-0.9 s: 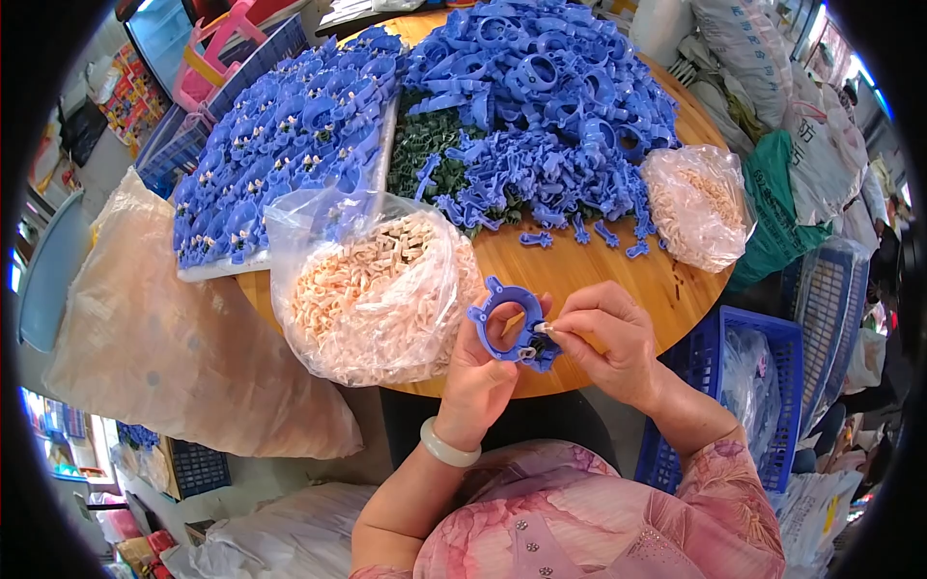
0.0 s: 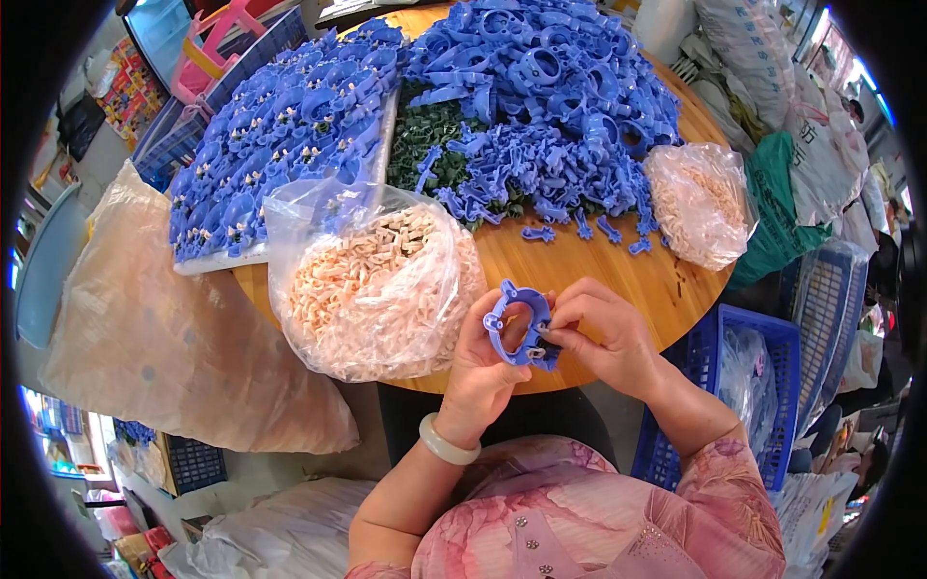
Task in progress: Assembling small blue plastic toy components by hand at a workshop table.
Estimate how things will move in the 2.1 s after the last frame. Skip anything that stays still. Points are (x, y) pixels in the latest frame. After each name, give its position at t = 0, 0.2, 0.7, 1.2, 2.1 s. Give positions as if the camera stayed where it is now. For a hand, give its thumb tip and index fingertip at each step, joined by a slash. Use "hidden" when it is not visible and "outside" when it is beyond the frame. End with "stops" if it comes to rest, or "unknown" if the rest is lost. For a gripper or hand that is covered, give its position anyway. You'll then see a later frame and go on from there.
blue plastic ring-shaped toy assembly: (523, 329) (528, 331) (539, 324) (553, 306) (548, 322)
left hand: (534, 375)/(504, 285) (517, 360)/(512, 294) (518, 329)/(537, 300) (553, 368)/(579, 332) (519, 316)/(519, 286)
right hand: (551, 340)/(557, 325) (553, 338)/(560, 305) (557, 280)/(563, 280) (566, 273)/(574, 280) (566, 301)/(563, 293)

